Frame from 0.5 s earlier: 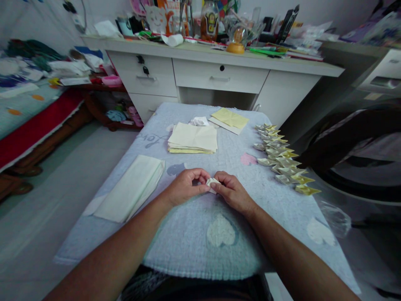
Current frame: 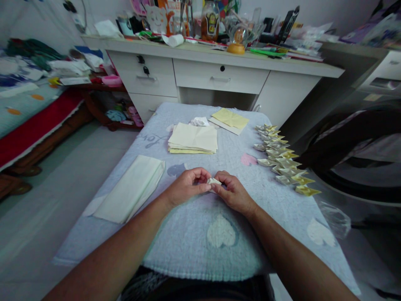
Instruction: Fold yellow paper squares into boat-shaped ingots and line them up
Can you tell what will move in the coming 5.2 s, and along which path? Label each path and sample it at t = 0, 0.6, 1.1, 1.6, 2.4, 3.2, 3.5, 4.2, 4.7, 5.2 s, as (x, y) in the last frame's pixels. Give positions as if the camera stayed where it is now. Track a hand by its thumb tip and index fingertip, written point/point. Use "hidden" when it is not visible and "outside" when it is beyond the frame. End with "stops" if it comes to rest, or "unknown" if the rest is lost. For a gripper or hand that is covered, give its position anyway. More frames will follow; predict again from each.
left hand: (212, 187)/(211, 182) (211, 179)/(207, 179) (211, 180)/(211, 180) (205, 184)/(208, 186) (208, 190)/(208, 191) (207, 188)/(206, 191) (207, 188)/(206, 191) (209, 187)/(208, 190) (208, 184)/(207, 187) (208, 184)/(205, 187)
right hand: (210, 184)/(214, 192) (209, 184)/(215, 185) (215, 182)/(215, 182) (217, 185)/(211, 185) (215, 189)/(210, 190) (213, 189)/(210, 189) (212, 188)/(208, 189) (214, 188)/(213, 188) stops

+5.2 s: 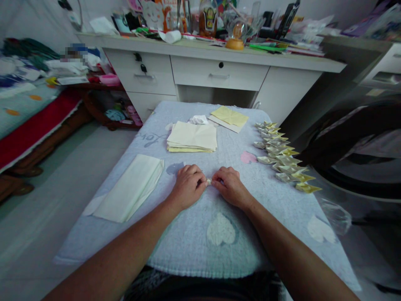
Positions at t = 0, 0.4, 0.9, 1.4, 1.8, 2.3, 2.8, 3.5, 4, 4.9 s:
left hand: (207, 182)/(204, 185) (206, 182)/(203, 185) (206, 182)/(205, 179) (208, 184)/(208, 182) (207, 180)/(210, 171) (210, 181)/(212, 178) (206, 180)/(209, 180) (211, 185)/(215, 188) (209, 179)/(209, 178) (210, 178)/(206, 177)

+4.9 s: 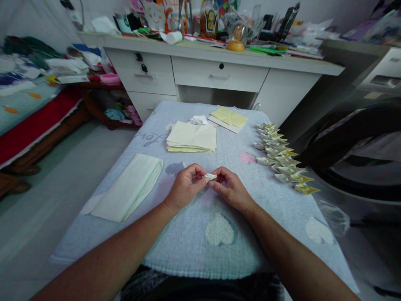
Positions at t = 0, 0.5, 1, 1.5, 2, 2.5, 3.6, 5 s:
left hand: (209, 178)/(205, 177) (211, 179)/(204, 185) (212, 183)/(205, 187) (210, 183)/(205, 188) (212, 182)/(205, 186) (210, 180)/(205, 183) (208, 182)/(211, 173) (204, 171)/(201, 173)
right hand: (209, 181)/(212, 181) (215, 177)/(218, 180) (212, 180)/(217, 185) (211, 180)/(214, 184) (211, 179)/(213, 182) (213, 181)/(214, 184) (212, 183)/(211, 180) (224, 172)/(221, 174)

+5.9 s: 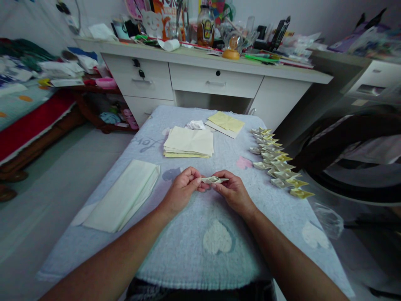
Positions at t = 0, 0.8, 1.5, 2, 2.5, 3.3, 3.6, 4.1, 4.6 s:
left hand: (204, 178)/(200, 180) (209, 187)/(206, 189) (209, 185)/(208, 188) (207, 184)/(205, 188) (207, 184)/(209, 181) (206, 181)/(213, 180) (206, 184)/(211, 182) (208, 188)/(210, 190) (211, 188)/(209, 186)
right hand: (211, 184)/(212, 180) (210, 186)/(211, 187) (211, 186)/(210, 189) (212, 183)/(212, 191) (213, 182)/(217, 189) (212, 184)/(212, 186) (211, 184)/(211, 186) (210, 190)/(212, 188) (210, 187)/(216, 185)

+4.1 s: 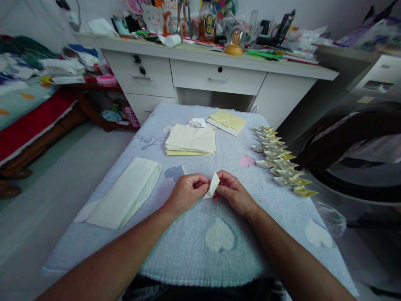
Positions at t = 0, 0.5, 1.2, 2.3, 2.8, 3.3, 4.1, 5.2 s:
folded pale yellow paper ingot: (213, 185) (214, 185) (211, 183) (214, 188) (210, 185) (212, 185) (207, 175) (264, 171)
left hand: (211, 186)/(212, 188) (213, 186)/(211, 184) (213, 184)/(211, 178) (215, 185)/(214, 182) (211, 182)/(210, 180) (213, 182)/(211, 181) (207, 174)/(205, 172) (209, 183)/(209, 176)
right hand: (213, 188)/(214, 185) (213, 185)/(218, 183) (218, 186)/(212, 182) (218, 185)/(212, 187) (214, 185)/(212, 185) (216, 184)/(214, 187) (217, 189)/(211, 189) (275, 172)/(271, 175)

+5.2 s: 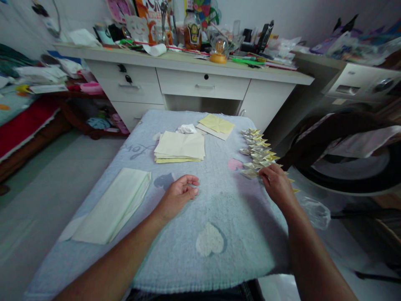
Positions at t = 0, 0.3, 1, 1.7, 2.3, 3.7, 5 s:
pale yellow paper sheet: (180, 145) (180, 145) (180, 145) (179, 144) (186, 165) (207, 182) (205, 183)
left hand: (199, 189)/(198, 181) (199, 190)/(199, 183) (194, 186)/(195, 182) (189, 182)/(190, 180) (188, 186)/(189, 172) (197, 193)/(198, 192) (192, 195)/(207, 188)
right hand: (262, 174)/(258, 176) (264, 174)/(260, 176) (227, 174)/(226, 172) (197, 156)/(195, 158) (201, 186)/(197, 182) (225, 191)/(223, 183) (224, 190)/(223, 176)

